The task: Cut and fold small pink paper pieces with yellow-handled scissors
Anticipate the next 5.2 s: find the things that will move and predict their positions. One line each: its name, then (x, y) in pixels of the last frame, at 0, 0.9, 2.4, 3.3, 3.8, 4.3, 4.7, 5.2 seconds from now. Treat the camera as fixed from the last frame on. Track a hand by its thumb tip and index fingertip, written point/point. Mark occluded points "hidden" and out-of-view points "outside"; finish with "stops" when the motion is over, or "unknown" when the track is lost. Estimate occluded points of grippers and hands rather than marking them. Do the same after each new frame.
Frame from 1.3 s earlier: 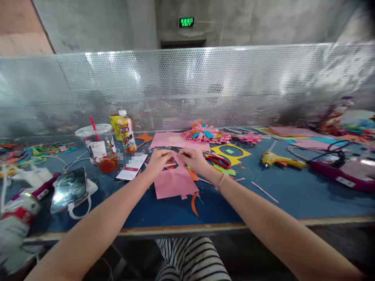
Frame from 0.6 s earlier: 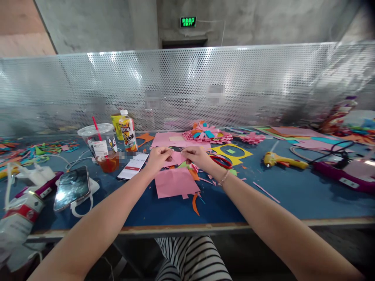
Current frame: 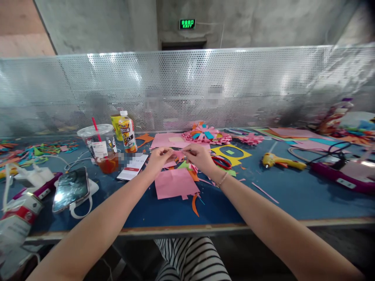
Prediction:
small pink paper piece: (178, 155) (177, 153) (167, 145) (162, 140) stops
yellow-handled scissors: hidden hidden (204, 162) (184, 156) stops
left hand: (174, 150)/(173, 151) (178, 156)/(175, 155) (167, 147)/(166, 150) (163, 142)/(160, 150) stops
right hand: (183, 152)/(181, 153) (176, 158)/(181, 159) (210, 167)/(210, 166) (178, 160)/(183, 162) (178, 157)/(185, 163) (178, 157)/(184, 163) (176, 159)/(184, 163) (176, 159)/(184, 165)

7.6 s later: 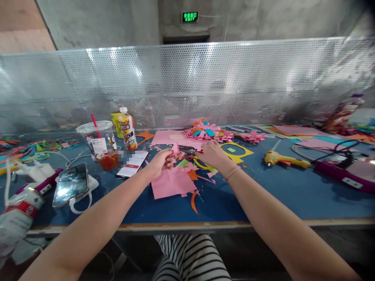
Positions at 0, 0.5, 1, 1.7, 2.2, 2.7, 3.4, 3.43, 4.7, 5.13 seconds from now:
left hand: (174, 151)/(170, 155) (183, 155)/(177, 157) (178, 155)/(177, 157) (177, 154)/(177, 151) (173, 154)/(176, 149) (178, 151)/(172, 147) stops
right hand: (195, 152)/(200, 150) (182, 155)/(183, 156) (183, 152)/(187, 155) (181, 153)/(179, 150) (185, 150)/(182, 149) (178, 152)/(180, 148) (178, 153)/(180, 146) (178, 153)/(180, 146) (191, 138)/(187, 144) (185, 144)/(183, 145)

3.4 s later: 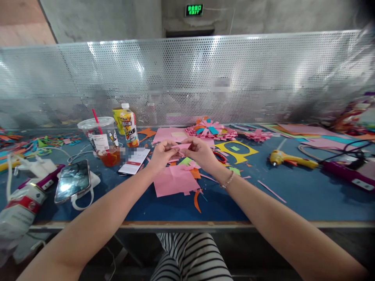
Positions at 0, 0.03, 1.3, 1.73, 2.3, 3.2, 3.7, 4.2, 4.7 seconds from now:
left hand: (180, 148)/(176, 146) (180, 148)/(176, 146) (180, 148)/(176, 145) (180, 147)/(176, 146) (181, 147)/(179, 147) (174, 141)/(176, 144) (180, 147)/(180, 150) (182, 154)/(182, 158) (184, 153)/(182, 157)
right hand: (181, 150)/(183, 144) (181, 150)/(183, 144) (194, 136)/(191, 142) (188, 142)/(186, 142) (183, 145)/(183, 146) (186, 142)/(188, 144) (184, 145)/(186, 148) (183, 150)/(186, 153) (192, 140)/(192, 145)

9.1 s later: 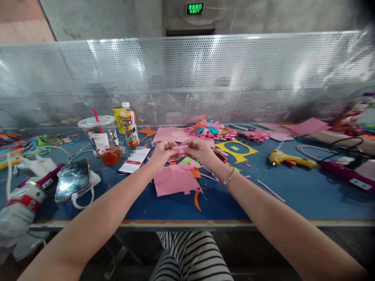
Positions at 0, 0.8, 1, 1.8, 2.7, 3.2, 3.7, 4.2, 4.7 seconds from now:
left hand: (180, 150)/(177, 146) (180, 151)/(177, 147) (181, 151)/(177, 147) (181, 151)/(179, 147) (182, 149)/(179, 150) (179, 147)/(175, 148) (176, 142)/(175, 145) (179, 148)/(175, 144) (179, 145)/(174, 144)

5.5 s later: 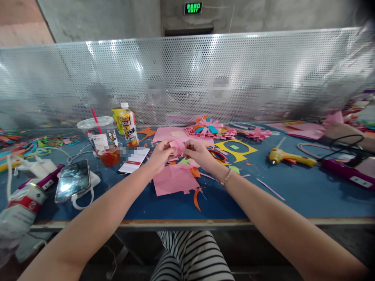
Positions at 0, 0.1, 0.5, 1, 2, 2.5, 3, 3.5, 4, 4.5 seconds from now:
left hand: (179, 149)/(177, 141) (180, 151)/(178, 141) (182, 150)/(178, 150) (179, 150)/(178, 145) (179, 147)/(177, 144) (180, 148)/(177, 145) (180, 148)/(177, 145) (181, 149)/(180, 147) stops

